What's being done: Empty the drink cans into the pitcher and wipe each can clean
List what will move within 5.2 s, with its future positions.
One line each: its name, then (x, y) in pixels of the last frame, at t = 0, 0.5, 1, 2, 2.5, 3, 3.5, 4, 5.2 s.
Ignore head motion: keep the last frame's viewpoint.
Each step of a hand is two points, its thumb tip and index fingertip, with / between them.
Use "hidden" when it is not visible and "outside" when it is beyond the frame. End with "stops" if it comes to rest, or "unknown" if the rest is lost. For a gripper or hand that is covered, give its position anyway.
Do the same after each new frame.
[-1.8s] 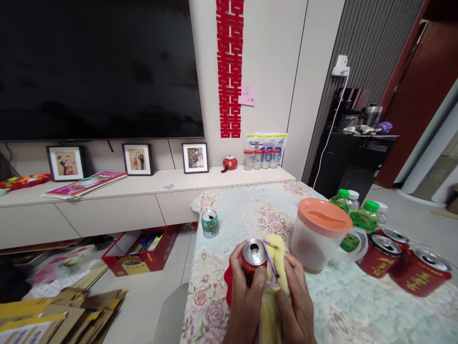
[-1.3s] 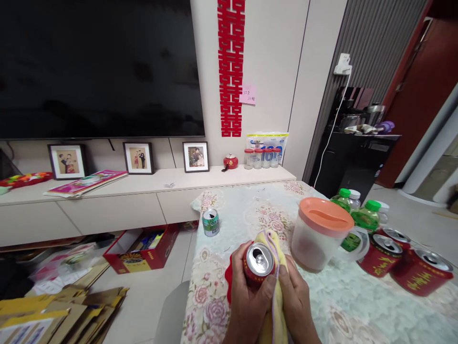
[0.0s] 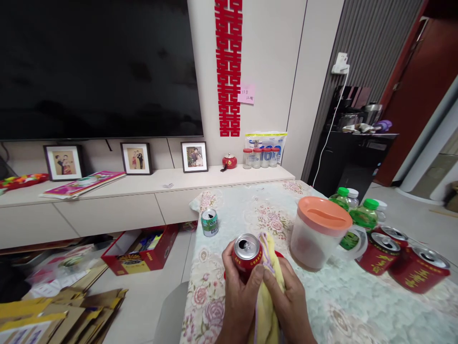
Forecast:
red drink can: (248, 255) (262, 262) (251, 258) (243, 253) (248, 253) (255, 266) (260, 268) (253, 268) hidden
yellow cloth with purple trim: (268, 291) (277, 294) (268, 306) (265, 317) (267, 298) (274, 300) (281, 300) (273, 313) (297, 320)
left hand: (255, 261)/(237, 243) (267, 267)/(252, 243) (258, 260)/(240, 240) (252, 253)/(238, 238) (259, 261)/(241, 241) (273, 275)/(246, 248) (274, 277)/(251, 247) (266, 274)/(248, 248) unknown
right hand: (265, 267)/(262, 256) (280, 264)/(273, 249) (272, 268)/(263, 253) (262, 268)/(248, 262) (272, 269)/(268, 250) (277, 273)/(274, 253) (290, 269)/(280, 257) (284, 293)/(266, 268) (298, 278)/(287, 262)

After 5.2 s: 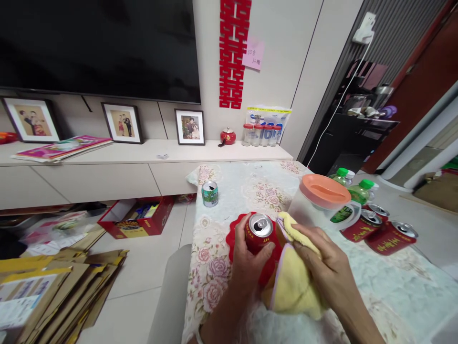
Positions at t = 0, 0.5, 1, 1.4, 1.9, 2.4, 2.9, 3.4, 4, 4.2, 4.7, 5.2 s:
red drink can: hidden (258, 233) (260, 228) (261, 228) (263, 229) (262, 232) (264, 235) (263, 236) (261, 236) (262, 237) (258, 234) (266, 243)
yellow cloth with purple trim: (295, 272) (275, 280) (277, 274) (274, 273) (275, 276) (276, 285) (280, 274) (274, 286) (278, 278) (277, 282) (269, 288) (279, 288)
right hand: (298, 241)/(288, 228) (276, 244)/(272, 229) (282, 228)/(279, 228) (278, 234)/(276, 225) (280, 241)/(281, 242) (279, 242)/(281, 236) (285, 227)/(282, 221) (277, 241)/(274, 234) (282, 227)/(279, 222) (279, 228)/(272, 225) (276, 253)/(281, 229) (280, 234)/(273, 222)

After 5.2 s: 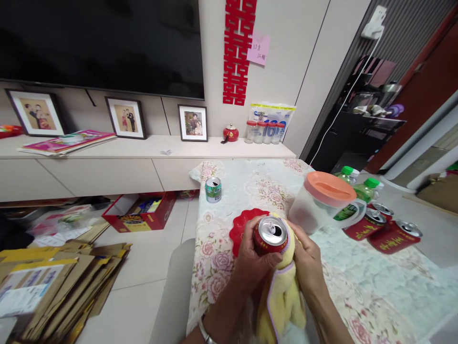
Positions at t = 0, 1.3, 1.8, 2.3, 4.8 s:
red drink can: (270, 238) (262, 229) (264, 228) (265, 227) hidden
yellow cloth with purple trim: (283, 282) (277, 279) (270, 286) (277, 284) (278, 284)
left hand: (281, 257)/(264, 220) (268, 234)/(258, 213) unknown
right hand: (285, 230)/(277, 218) (286, 235)/(282, 220) (277, 244)/(274, 227) (286, 238)/(283, 219) (287, 237)/(283, 221)

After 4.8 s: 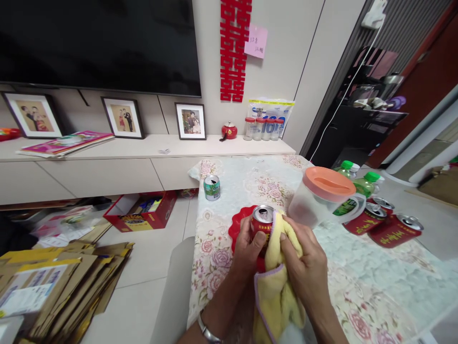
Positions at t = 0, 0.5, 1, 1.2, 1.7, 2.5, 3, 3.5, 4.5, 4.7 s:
red drink can: hidden (259, 223) (263, 228) (265, 231) (254, 224) (284, 241) (292, 244) (330, 245) (380, 245) (380, 244)
yellow cloth with purple trim: (276, 280) (269, 286) (277, 280) (282, 285) (297, 283) (301, 287) stops
right hand: (285, 233)/(281, 218) (278, 247)/(275, 228) (287, 239)/(281, 220) (290, 239)/(282, 224) (314, 245)/(313, 230) (289, 251)/(303, 212) (288, 250)/(310, 209) (326, 247)/(358, 212) (364, 239)/(413, 239) (358, 243)/(395, 241)

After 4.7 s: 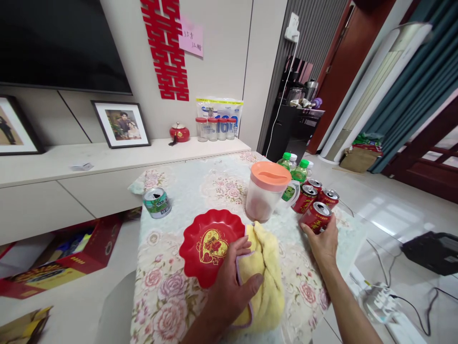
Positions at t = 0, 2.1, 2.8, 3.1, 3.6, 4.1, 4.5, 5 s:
green drink can: (157, 203) (155, 201) (180, 201) (209, 221) (214, 231) stops
left hand: (259, 273)/(245, 240) (163, 209)/(128, 196) (189, 205)/(171, 195) (218, 226)/(200, 215) (220, 238)/(202, 224) (220, 235)/(203, 223) (220, 234)/(203, 222) (222, 236)/(203, 219)
right hand: (302, 222)/(325, 212) (308, 233)/(311, 238) (306, 233)/(308, 237) (306, 233)/(308, 238) (305, 232)/(308, 237) (287, 210)/(292, 202) (293, 188)/(288, 191) (300, 179)/(296, 187)

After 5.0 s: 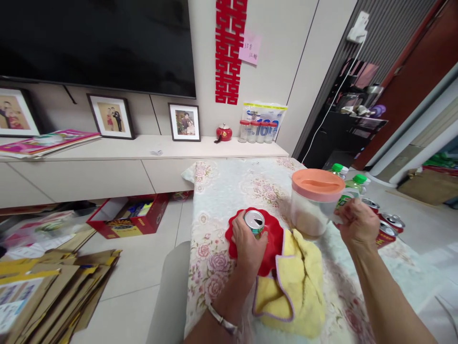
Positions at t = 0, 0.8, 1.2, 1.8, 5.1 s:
clear pitcher with orange lid: (315, 202) (310, 212) (306, 219) (302, 219) hidden

